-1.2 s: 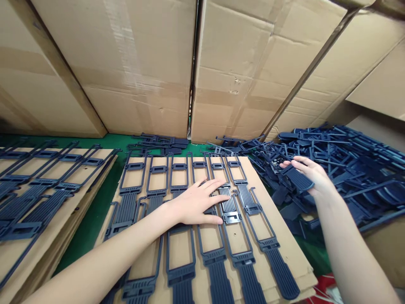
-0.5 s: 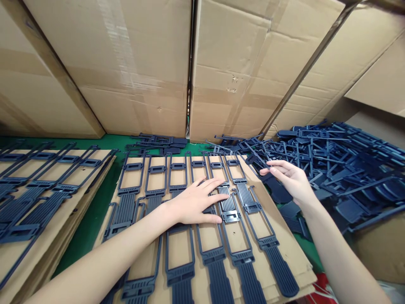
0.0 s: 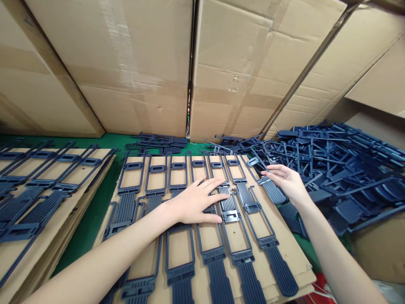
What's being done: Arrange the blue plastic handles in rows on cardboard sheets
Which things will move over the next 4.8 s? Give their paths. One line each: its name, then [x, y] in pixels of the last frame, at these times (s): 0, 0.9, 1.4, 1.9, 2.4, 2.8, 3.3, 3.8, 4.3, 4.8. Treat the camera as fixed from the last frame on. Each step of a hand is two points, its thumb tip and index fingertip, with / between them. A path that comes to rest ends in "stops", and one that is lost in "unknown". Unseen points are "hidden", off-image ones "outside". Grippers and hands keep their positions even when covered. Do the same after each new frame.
blue plastic handle: hidden hidden hidden hidden [228, 149] [222, 146] [264, 154] [303, 246] [288, 236] [286, 235]
right hand: [266, 173]/[267, 169] [261, 179]/[260, 177] [260, 179]/[258, 176] [269, 165]/[268, 162] [224, 147]/[226, 145] [225, 143]/[223, 143] [275, 141]/[271, 141] [301, 223]/[299, 231] [291, 216]/[284, 213] [293, 220]/[285, 216]

